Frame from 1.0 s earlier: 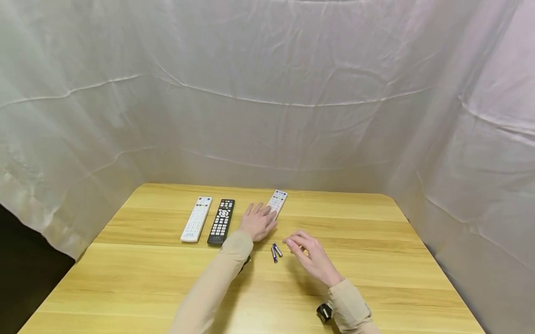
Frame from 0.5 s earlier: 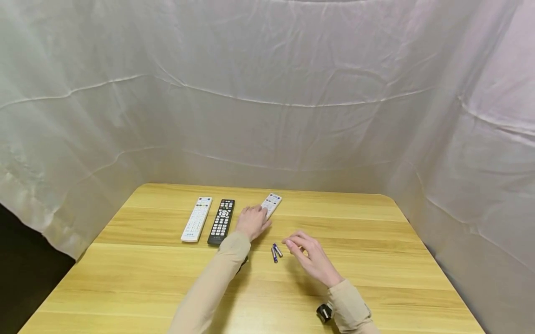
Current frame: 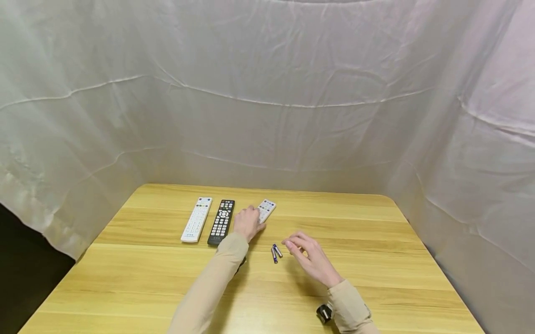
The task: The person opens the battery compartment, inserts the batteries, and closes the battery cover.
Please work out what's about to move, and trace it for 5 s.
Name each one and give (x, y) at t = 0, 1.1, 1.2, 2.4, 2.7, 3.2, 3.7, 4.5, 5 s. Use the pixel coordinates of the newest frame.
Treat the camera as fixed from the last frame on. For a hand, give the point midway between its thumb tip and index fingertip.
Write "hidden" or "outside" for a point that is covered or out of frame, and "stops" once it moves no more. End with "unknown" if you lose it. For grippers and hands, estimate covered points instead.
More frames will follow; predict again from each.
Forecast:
white remote control: (258, 219) (253, 224) (254, 224) (265, 230) (265, 231) (267, 233) (271, 235) stops
white battery cover: hidden hidden hidden (268, 250) (271, 251) (275, 249) (278, 253) stops
right hand: (287, 243) (286, 244) (286, 244) (272, 244) (271, 243) (273, 243) (273, 246) stops

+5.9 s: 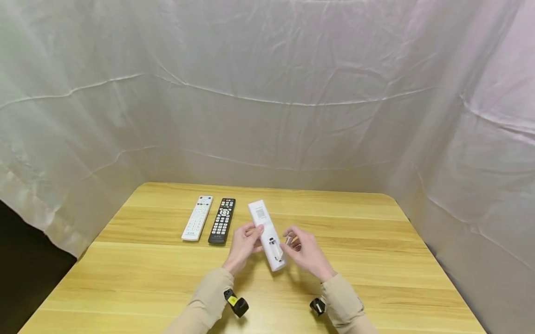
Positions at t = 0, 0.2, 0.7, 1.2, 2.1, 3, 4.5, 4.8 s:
white remote control: (267, 235) (262, 235) (258, 235) (254, 237) (253, 239) (254, 240) (258, 242) (258, 241)
white battery cover: (288, 243) (294, 248) (312, 254) (320, 252) stops
left hand: (264, 226) (258, 227) (253, 227) (250, 229) (249, 231) (249, 233) (254, 234) (254, 233)
right hand: (283, 244) (292, 244) (309, 248) (317, 246) (279, 242) (274, 245) (277, 253) (276, 259)

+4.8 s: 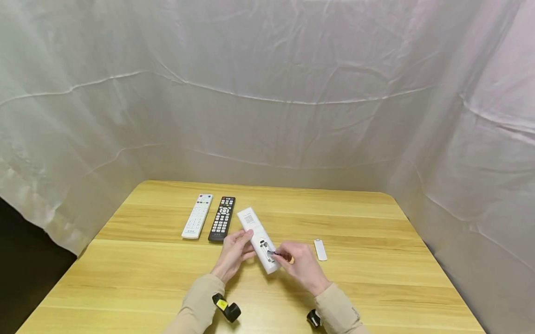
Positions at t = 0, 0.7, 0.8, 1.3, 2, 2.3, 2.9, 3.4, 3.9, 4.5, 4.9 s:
blue and silver battery: (275, 252) (271, 251) (271, 251) (271, 253) (271, 253) (271, 253) (266, 253) (261, 253) (262, 254) stops

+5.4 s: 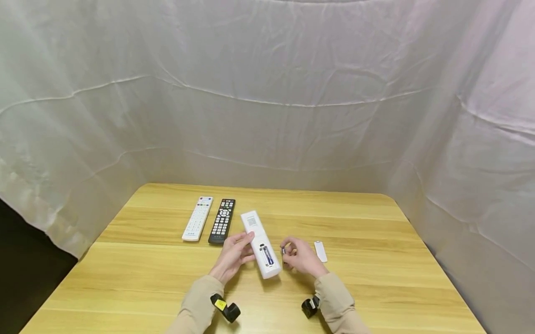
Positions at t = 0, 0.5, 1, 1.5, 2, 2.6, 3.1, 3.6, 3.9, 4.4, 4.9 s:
blue and silver battery: (268, 255) (270, 255) (272, 254) (273, 255) (274, 254) (277, 256) stops
blue and silver battery: (283, 250) (285, 239) (290, 230) (286, 233) (280, 236) (273, 244) (271, 247) (272, 251) (273, 252) (275, 256) (276, 258)
right hand: (284, 254) (288, 243) (288, 232) (284, 233) (282, 234) (274, 242) (272, 249) (272, 253) stops

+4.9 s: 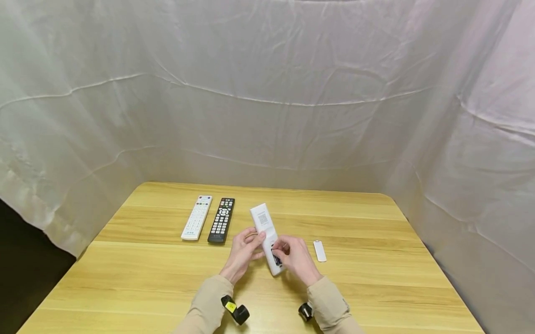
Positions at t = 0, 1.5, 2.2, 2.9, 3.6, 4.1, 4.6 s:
white battery cover: (319, 251) (319, 251) (318, 249) (318, 248) (318, 250) (314, 247) (308, 242)
right hand: (275, 252) (280, 252) (296, 242) (317, 244) (317, 246) (313, 242) (306, 238)

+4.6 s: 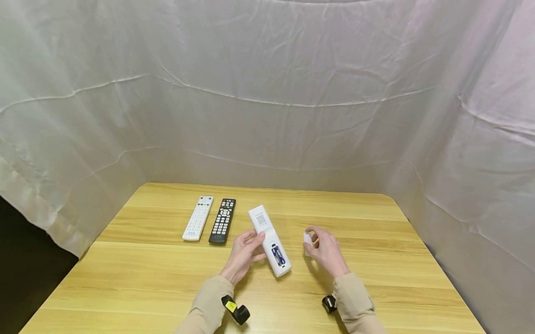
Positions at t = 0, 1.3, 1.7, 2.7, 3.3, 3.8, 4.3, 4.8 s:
white battery cover: (308, 243) (288, 249) (282, 252) (280, 256) (280, 256) (280, 256) (279, 255) (279, 249)
right hand: (307, 238) (282, 248) (280, 250) (278, 252) (278, 251) stops

